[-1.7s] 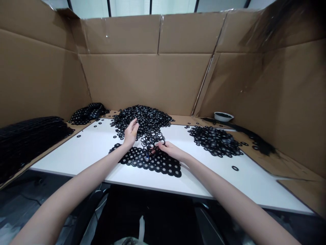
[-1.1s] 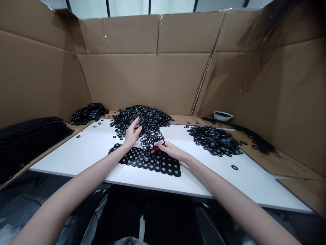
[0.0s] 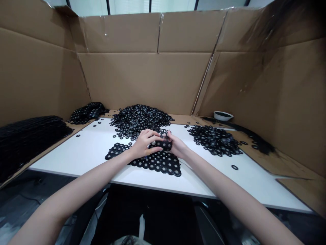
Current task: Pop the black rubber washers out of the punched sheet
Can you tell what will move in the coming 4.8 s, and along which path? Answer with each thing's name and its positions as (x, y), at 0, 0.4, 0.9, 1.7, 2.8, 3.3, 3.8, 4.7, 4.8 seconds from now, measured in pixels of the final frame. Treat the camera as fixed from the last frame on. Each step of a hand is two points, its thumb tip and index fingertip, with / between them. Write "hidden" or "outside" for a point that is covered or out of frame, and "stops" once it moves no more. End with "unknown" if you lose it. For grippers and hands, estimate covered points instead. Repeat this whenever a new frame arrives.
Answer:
left hand: (161, 148)/(163, 141) (159, 144)/(160, 137) (158, 142)/(156, 140) (156, 141)/(155, 142) (160, 145)/(158, 144) (160, 145)/(157, 145) (160, 145)/(160, 142) stops
right hand: (167, 129)/(161, 137) (167, 130)/(159, 138) (158, 143)/(154, 141) (158, 145)/(154, 143) (156, 152)/(154, 148) (156, 152)/(153, 145) (156, 150)/(152, 143) (156, 146)/(154, 142) (156, 146)/(154, 142)

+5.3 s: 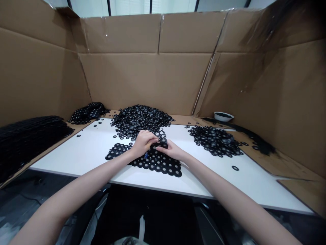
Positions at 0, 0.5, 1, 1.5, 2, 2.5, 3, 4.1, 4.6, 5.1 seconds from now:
left hand: (158, 139)/(158, 142) (142, 127)/(143, 130) (138, 125)/(138, 127) (135, 126)/(136, 125) (143, 127)/(147, 124) (161, 146)/(163, 140) (162, 144)/(158, 145) (139, 124)/(140, 127) (140, 126)/(140, 126) (137, 128)/(138, 122)
right hand: (155, 148)/(158, 148) (154, 150)/(154, 147) (155, 149)/(153, 144) (155, 148)/(153, 145) (156, 146)/(152, 141) (156, 146)/(155, 145) (156, 147)/(158, 151) (154, 149)/(150, 149) (159, 141)/(156, 142) (160, 139)/(158, 142)

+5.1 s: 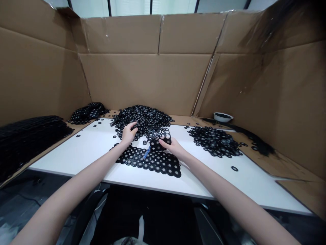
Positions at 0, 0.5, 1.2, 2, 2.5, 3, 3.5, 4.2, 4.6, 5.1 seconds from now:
left hand: (137, 128)/(138, 122) (155, 137)/(157, 134) (156, 140)/(156, 135) (157, 142)/(155, 145) (158, 142)/(158, 138) (158, 144)/(158, 143) (157, 142)/(155, 146) (158, 151)/(159, 144) (158, 148)/(159, 144) (154, 144)/(159, 142)
right hand: (159, 140)/(158, 142) (163, 135)/(160, 136) (162, 139)/(159, 136) (158, 145)/(159, 141) (157, 146)/(159, 142) (156, 148)/(156, 144) stops

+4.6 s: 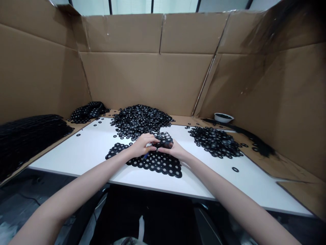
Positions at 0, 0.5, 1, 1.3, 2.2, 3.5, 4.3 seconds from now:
left hand: (159, 148)/(160, 144) (155, 144)/(160, 143) (154, 143)/(161, 142) (153, 142)/(161, 143) (153, 142)/(161, 143) (159, 145)/(160, 142) (153, 137)/(152, 141)
right hand: (158, 149)/(157, 141) (157, 149)/(157, 142) (157, 148)/(157, 143) (157, 148)/(157, 143) (156, 149)/(157, 144) (157, 149)/(157, 141) (155, 149)/(162, 148)

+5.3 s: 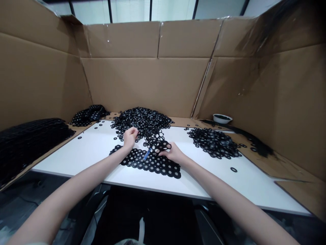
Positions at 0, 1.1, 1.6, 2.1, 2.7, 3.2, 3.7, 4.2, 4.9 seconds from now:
left hand: (140, 132)/(140, 135) (139, 129)/(139, 128) (137, 131)/(136, 123) (154, 139)/(158, 132) (158, 145)/(163, 141) (158, 146)/(163, 141) (157, 144)/(163, 142) (161, 146)/(162, 142) (161, 146)/(162, 143)
right hand: (157, 152)/(156, 150) (160, 139)/(157, 139) (159, 143)/(157, 140) (158, 145)/(163, 148) (159, 148)/(159, 149) (156, 150)/(158, 150) (157, 149)/(158, 151) (158, 148)/(160, 152) (156, 149)/(162, 153)

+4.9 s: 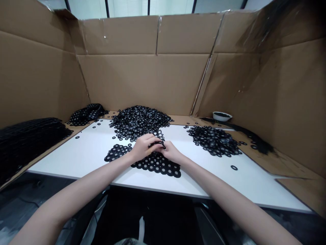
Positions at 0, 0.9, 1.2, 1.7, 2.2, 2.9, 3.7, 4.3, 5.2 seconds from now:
left hand: (161, 145)/(162, 142) (134, 124)/(135, 127) (137, 126)/(136, 126) (130, 126)/(130, 125) (130, 125)/(132, 123) (155, 143)/(158, 137) (155, 143)/(157, 138) (157, 143)/(156, 144) (157, 145)/(156, 143)
right hand: (156, 148)/(161, 152) (155, 149)/(154, 150) (156, 144)/(155, 146) (158, 141)/(158, 148) (157, 145)/(157, 146) (158, 143)/(160, 142) (157, 144)/(155, 147) (157, 145)/(157, 148) (157, 146)/(157, 149)

